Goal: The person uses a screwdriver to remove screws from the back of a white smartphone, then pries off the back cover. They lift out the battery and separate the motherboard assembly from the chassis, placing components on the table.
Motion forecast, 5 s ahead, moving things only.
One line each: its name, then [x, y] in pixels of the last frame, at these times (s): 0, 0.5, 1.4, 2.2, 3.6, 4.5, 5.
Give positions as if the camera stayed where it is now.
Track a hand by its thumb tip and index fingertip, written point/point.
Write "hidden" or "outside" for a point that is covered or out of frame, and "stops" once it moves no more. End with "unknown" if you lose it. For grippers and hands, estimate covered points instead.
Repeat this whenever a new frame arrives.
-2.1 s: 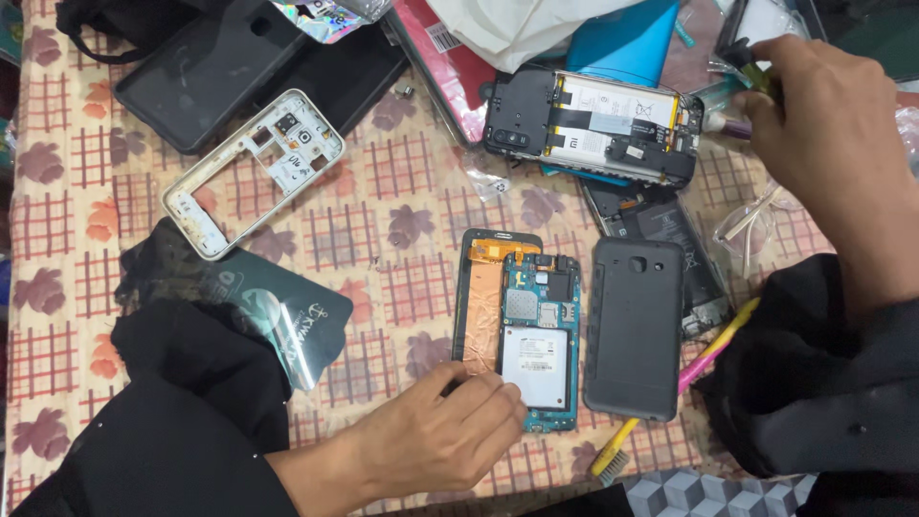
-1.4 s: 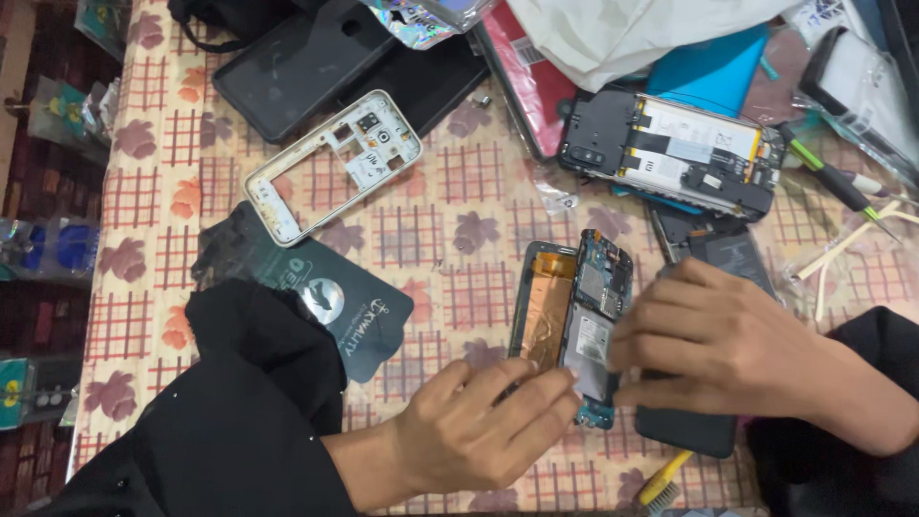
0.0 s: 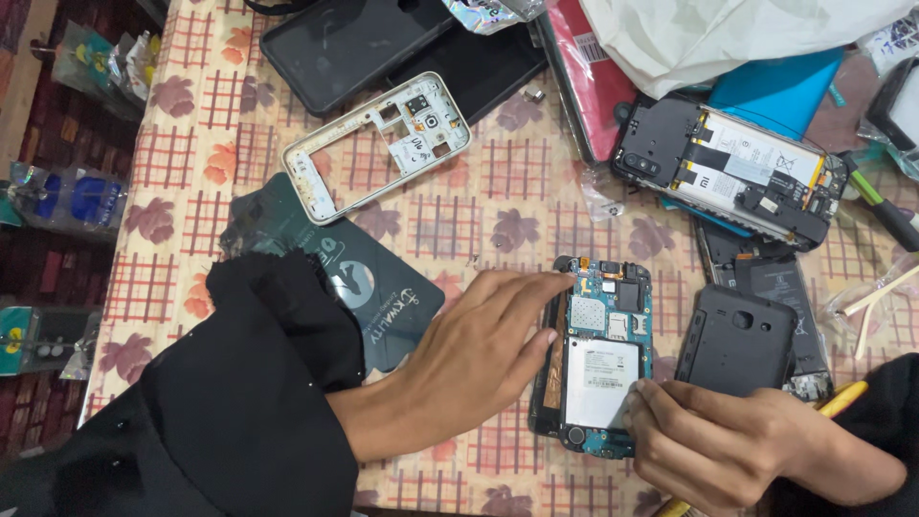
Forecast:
teal phone motherboard: [607, 329] [604, 329] [608, 326] [618, 332] [660, 327] [676, 314] [746, 233]
black phone chassis with silver battery bay: [605, 359] [601, 358] [605, 354] [612, 362] [634, 401] [623, 381] [667, 286]
copper-backed phone display panel: [556, 349] [553, 353] [558, 353] [565, 358] [573, 403] [573, 395] [582, 396]
left hand: [547, 338]/[562, 277] [555, 351]/[556, 257] [550, 361]/[548, 259] [570, 392]/[576, 283] [572, 353]/[597, 276] [565, 345]/[588, 283] [593, 373]/[607, 292]
right hand: [640, 431]/[651, 416] [639, 427]/[645, 413] [636, 400]/[628, 380] [617, 373]/[641, 274] [653, 335]/[666, 277] [668, 315]/[692, 254] [734, 240]/[790, 179]

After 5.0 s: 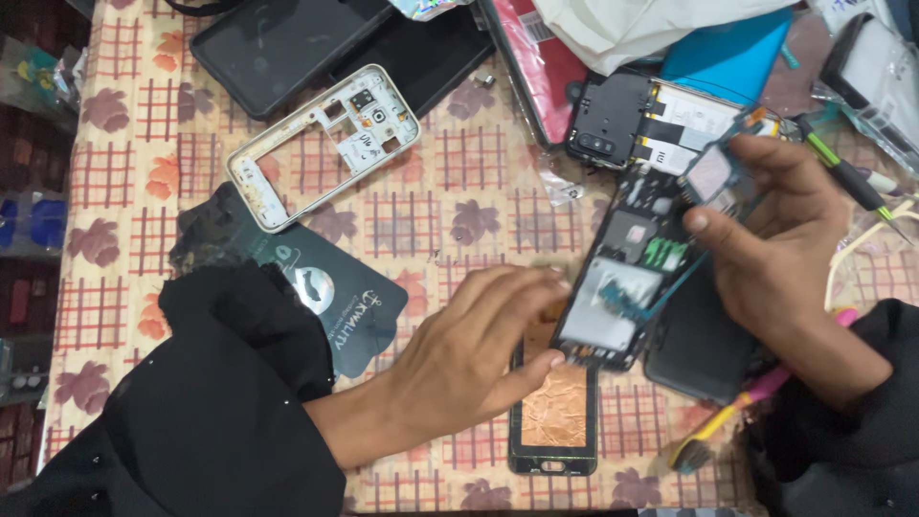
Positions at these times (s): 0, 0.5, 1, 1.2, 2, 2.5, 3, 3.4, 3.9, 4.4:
teal phone motherboard: [701, 208] [656, 268] [649, 314] [741, 280] [713, 269] stops
black phone chassis with silver battery bay: [626, 269] [610, 353] [582, 357] [559, 379] [557, 364] [569, 365] [564, 366] [560, 365] [571, 379] [571, 373]
yellow and pink toothbrush: [768, 385] [768, 385] [768, 385] [768, 385] [750, 390] [670, 342] [637, 356] [691, 336] [756, 287] [723, 332]
left hand: [555, 364]/[560, 282] [563, 394]/[566, 269] [533, 329]/[547, 327] [522, 323]/[537, 329] [522, 315]/[535, 317] [552, 391]/[550, 294] [540, 380]/[537, 293] [537, 378]/[540, 294] [543, 389]/[552, 299] [540, 385]/[541, 315]
right hand: [688, 217]/[738, 150] [671, 280]/[683, 210] [689, 289]/[666, 253] [787, 233]/[754, 198] [774, 397]/[750, 371] [718, 356]/[691, 323] [699, 375]/[645, 332] [744, 344]/[701, 322] [813, 297]/[756, 268] [768, 343]/[722, 310]

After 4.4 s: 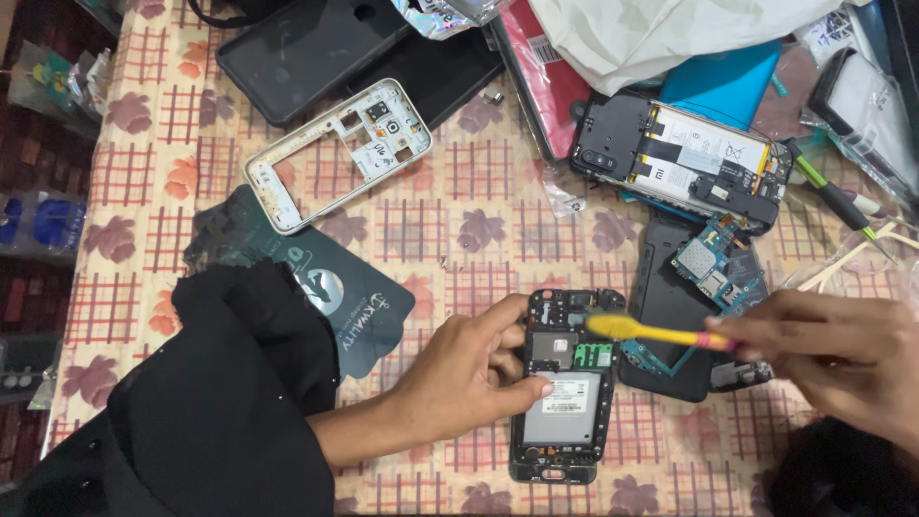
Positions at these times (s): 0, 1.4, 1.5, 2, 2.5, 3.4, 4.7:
teal phone motherboard: [708, 283] [708, 283] [708, 283] [708, 283] [708, 283] [692, 292] [592, 353]
yellow and pink toothbrush: [714, 342] [650, 432] [643, 455] [648, 437] [693, 345] [756, 251] [717, 238]
left hand: [539, 389]/[541, 322] [543, 379]/[532, 313] [543, 378]/[532, 311] [543, 378]/[529, 320] [543, 373]/[539, 317] [539, 389]/[542, 303] [537, 380]/[553, 272]
right hand: [757, 356]/[713, 322] [711, 437]/[658, 413] [695, 457]/[657, 444] [690, 422]/[668, 417] [764, 355]/[745, 367] [718, 312]/[747, 240] [644, 334]/[671, 239]

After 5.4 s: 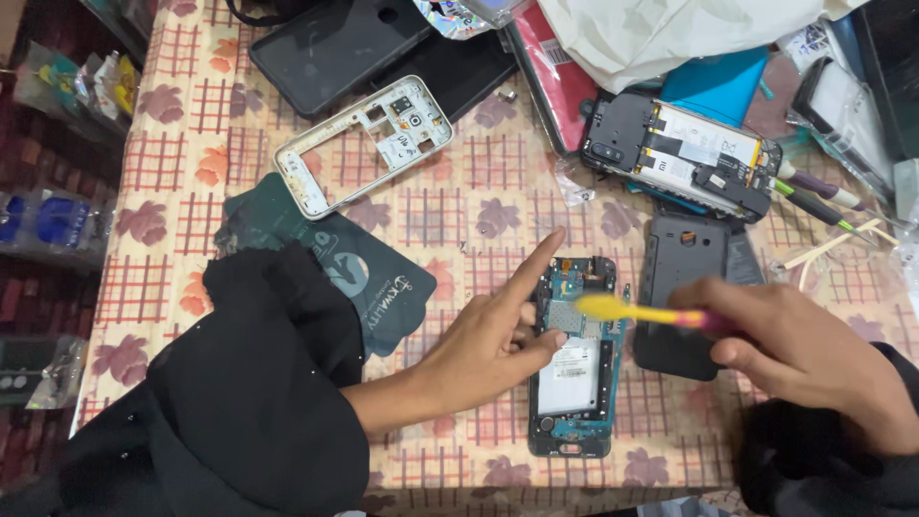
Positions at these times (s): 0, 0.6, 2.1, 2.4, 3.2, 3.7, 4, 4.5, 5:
teal phone motherboard: [580, 330] [586, 333] [583, 310] [585, 318] [583, 331] [591, 335] [599, 334] [596, 336] [588, 334]
black phone chassis with silver battery bay: [574, 350] [574, 354] [571, 328] [574, 336] [571, 352] [577, 355] [583, 352] [580, 356] [582, 345]
yellow and pink toothbrush: [695, 319] [691, 307] [678, 385] [672, 385] [660, 324] [682, 346] [880, 196] [814, 226] [805, 240]
left hand: [555, 343]/[554, 228] [553, 351]/[563, 250] [551, 331]/[556, 237] [553, 335]/[559, 242] [552, 353]/[577, 264] [554, 357]/[574, 252] [562, 353]/[576, 250] [559, 355]/[575, 252] [556, 347]/[551, 228]
right hand: [702, 324]/[684, 300] [682, 341]/[673, 325] [685, 393]/[671, 375] [680, 411]/[677, 386] [692, 340]/[669, 325] [739, 339]/[713, 325] [880, 208]/[896, 206] [805, 216]/[838, 216] [786, 224]/[816, 216]

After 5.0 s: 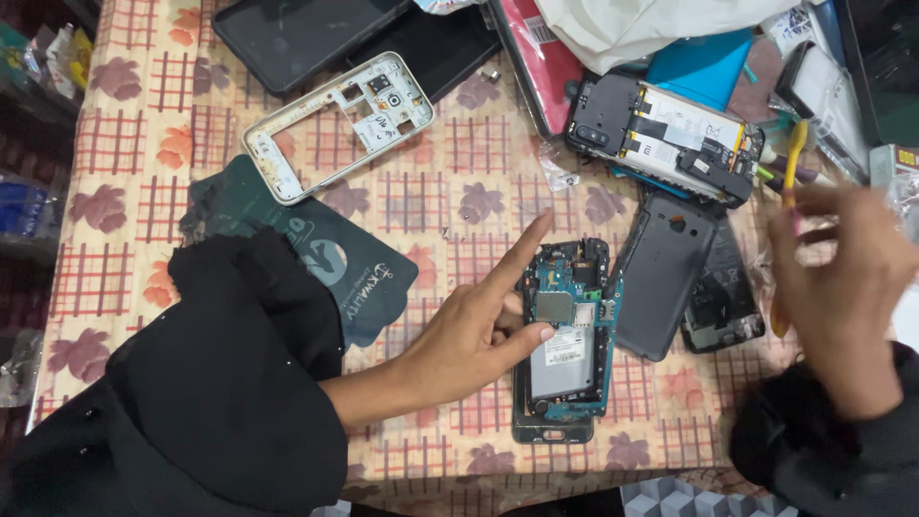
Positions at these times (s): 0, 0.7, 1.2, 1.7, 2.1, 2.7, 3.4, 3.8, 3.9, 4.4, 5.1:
teal phone motherboard: [573, 322] [581, 325] [579, 327] [578, 331] [575, 338] [560, 297] [557, 297] [559, 300] [561, 300] [558, 302] [559, 310]
black phone chassis with silver battery bay: [567, 333] [573, 339] [573, 341] [576, 347] [572, 356] [560, 311] [560, 312] [563, 318] [563, 318] [560, 316] [561, 325]
left hand: [541, 335]/[536, 215] [556, 349]/[534, 212] [558, 352]/[548, 220] [553, 344]/[565, 285] [549, 340]/[558, 314] [535, 301]/[540, 279] [534, 306]/[537, 264] [539, 312]/[538, 275] [538, 312]/[536, 275] [537, 313]/[535, 273] [540, 320]/[539, 279]
right hand: [769, 210]/[798, 202] [623, 306]/[637, 267] [610, 312]/[638, 299] [613, 326]/[608, 285] [609, 334]/[613, 319] [603, 377]/[613, 325] [599, 404]/[579, 383] [602, 404]/[593, 383] [597, 401]/[593, 375] [589, 424]/[581, 391] [620, 436]/[591, 400]

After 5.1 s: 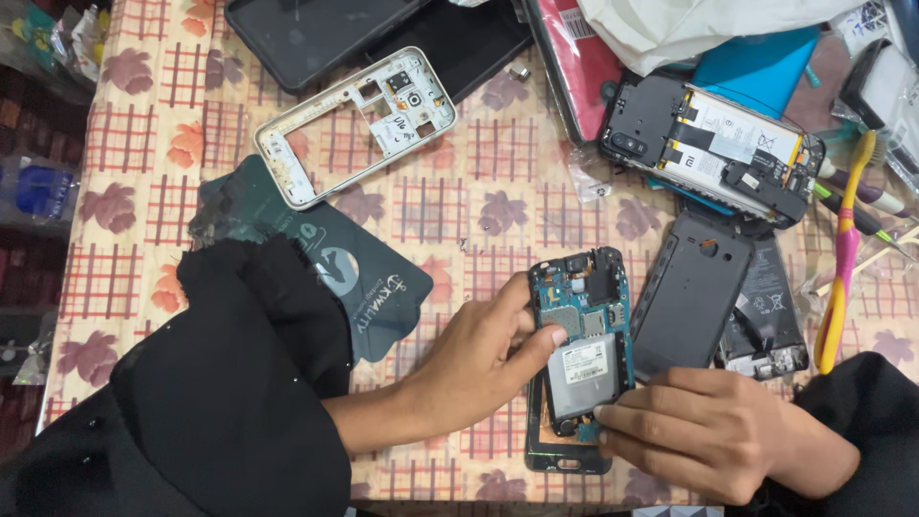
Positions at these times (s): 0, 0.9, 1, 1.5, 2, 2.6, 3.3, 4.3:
teal phone motherboard: [580, 326] [579, 322] [580, 321] [581, 327] [577, 326] [579, 325] [581, 325] [595, 384]
black phone chassis with silver battery bay: [582, 342] [581, 339] [582, 338] [583, 344] [579, 343] [579, 340] [581, 339] [592, 395]
left hand: [559, 337]/[560, 291] [559, 332]/[551, 294] [558, 333]/[553, 293] [558, 338]/[551, 298] [559, 336]/[553, 293] [557, 333]/[547, 300] [560, 331]/[548, 305] [575, 372]/[592, 315]
right hand: [638, 464]/[609, 425] [595, 443]/[586, 404] [592, 453]/[585, 405] [605, 437]/[580, 404] [607, 438]/[592, 414] [603, 437]/[601, 418] [594, 433]/[598, 412] [734, 318]/[730, 308]

